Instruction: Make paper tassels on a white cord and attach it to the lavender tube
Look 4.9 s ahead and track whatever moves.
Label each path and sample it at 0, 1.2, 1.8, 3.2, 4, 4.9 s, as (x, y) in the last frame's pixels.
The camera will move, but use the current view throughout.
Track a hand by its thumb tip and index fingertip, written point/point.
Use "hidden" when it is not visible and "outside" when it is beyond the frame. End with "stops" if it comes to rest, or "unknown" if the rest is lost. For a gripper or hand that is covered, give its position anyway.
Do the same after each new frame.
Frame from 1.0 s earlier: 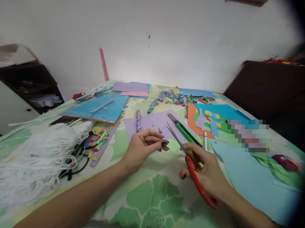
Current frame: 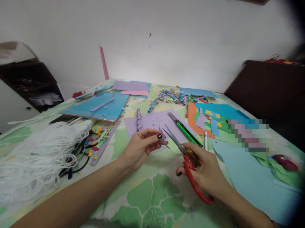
left hand: (164, 136)/(160, 134) (166, 142)/(164, 138) stops
right hand: (175, 166)/(180, 150) (173, 169)/(178, 151) (173, 172)/(180, 153) (172, 172)/(178, 152) (173, 173)/(179, 154) (174, 170)/(180, 153)

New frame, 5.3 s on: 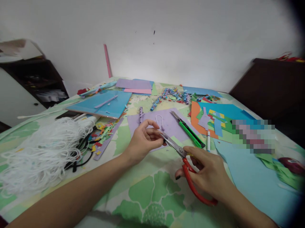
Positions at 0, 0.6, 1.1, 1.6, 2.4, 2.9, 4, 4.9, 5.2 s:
left hand: (167, 141)/(157, 129) (165, 139)/(156, 128) (164, 138)/(154, 127) (163, 137)/(153, 127) (162, 138)/(152, 125) (165, 138)/(156, 128) (166, 139)/(155, 131) (161, 139)/(153, 129) (159, 137)/(151, 127)
right hand: (177, 167)/(182, 152) (179, 166)/(182, 152) (179, 166)/(182, 152) (177, 166)/(183, 152) (178, 167)/(181, 153) (180, 172)/(181, 167) (178, 173)/(185, 171) (180, 172)/(181, 168) (181, 172)/(183, 169)

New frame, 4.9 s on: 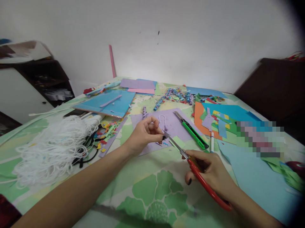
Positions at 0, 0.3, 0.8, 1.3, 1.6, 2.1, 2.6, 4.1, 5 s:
scissors with red and yellow handles: (186, 156) (188, 155) (188, 154) (199, 138) (201, 137) (204, 140) stops
small lavender paper piece: (165, 135) (165, 134) (164, 133) (165, 134) (170, 139) (173, 144) stops
left hand: (165, 139)/(157, 128) (162, 137)/(155, 126) (162, 137)/(156, 127) (168, 137)/(169, 130) (173, 142)/(168, 132) (177, 147)/(163, 136) (181, 150)/(165, 140) (179, 150)/(172, 144) (176, 148)/(170, 145)
right hand: (184, 172)/(184, 168) (184, 172)/(187, 168) (186, 170)/(194, 172) (198, 146)/(200, 141) (205, 145)/(204, 145) (173, 138)/(175, 147) (173, 146)/(177, 149) (177, 144)/(179, 150) (178, 148)/(172, 144)

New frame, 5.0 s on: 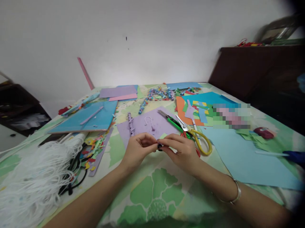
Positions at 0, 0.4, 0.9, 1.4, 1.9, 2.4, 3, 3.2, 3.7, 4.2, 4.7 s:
small lavender paper piece: (159, 143) (160, 144) (160, 144) (161, 143) (157, 158) stops
left hand: (161, 145)/(157, 143) (162, 145)/(157, 142) (163, 144)/(158, 143) (159, 143)/(157, 143) (150, 150)/(153, 151) (148, 138)/(150, 137) (148, 138)/(151, 137) (152, 137)/(157, 133) (160, 142)/(162, 137) (162, 137)/(160, 136) (161, 142)/(158, 141)
right hand: (163, 144)/(157, 142) (163, 144)/(157, 144) (161, 146)/(158, 142) (162, 142)/(160, 137) (157, 156)/(159, 155) (162, 149)/(160, 146) (199, 111)/(199, 111) (195, 121)/(187, 112) (168, 141)/(166, 132) (163, 135)/(166, 136) (166, 140)/(167, 135)

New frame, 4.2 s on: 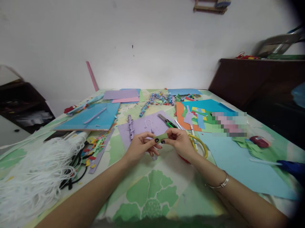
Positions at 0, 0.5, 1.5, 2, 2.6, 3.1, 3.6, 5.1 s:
small light green paper piece: (162, 137) (158, 135) (158, 136) (158, 137) (158, 138) (159, 138) (157, 138) (154, 143)
left hand: (160, 140)/(158, 139) (158, 144)/(156, 143) (158, 141)/(155, 140) (158, 141)/(154, 141) (158, 141)/(145, 137) (157, 141)/(145, 138) (157, 141)/(143, 138) (158, 149)/(149, 137)
right hand: (161, 138)/(164, 139) (163, 142)/(165, 138) (162, 140)/(165, 138) (160, 141)/(166, 142) (159, 142)/(162, 138) (158, 143)/(163, 148) (160, 145)/(160, 149) (160, 146)/(163, 150)

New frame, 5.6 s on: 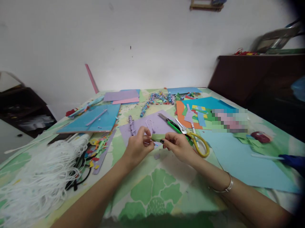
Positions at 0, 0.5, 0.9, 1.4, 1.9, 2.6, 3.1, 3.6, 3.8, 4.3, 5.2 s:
scissors with red and yellow handles: (185, 132) (185, 132) (184, 131) (184, 124) (191, 105) (166, 140) (163, 141) stops
small light green paper piece: (158, 137) (159, 135) (153, 134) (144, 127) (145, 127) (145, 127) (148, 128) stops
left hand: (153, 144)/(149, 137) (160, 139)/(158, 138) (154, 135)/(151, 137) (145, 130)/(141, 129) (148, 130)/(147, 130) (147, 129)/(146, 132) (148, 131)/(149, 134) (149, 132)/(149, 134) (149, 132)/(150, 134) (148, 132)/(149, 134) (148, 132)/(148, 137)
right hand: (162, 140)/(165, 147) (161, 141)/(161, 145) (186, 144)/(189, 136) (189, 131)/(188, 123) (191, 118)/(194, 103) (165, 154)/(165, 145) (164, 158)/(161, 146) (163, 158)/(163, 149) (163, 156)/(163, 149) (163, 157)/(159, 146) (163, 161)/(166, 153)

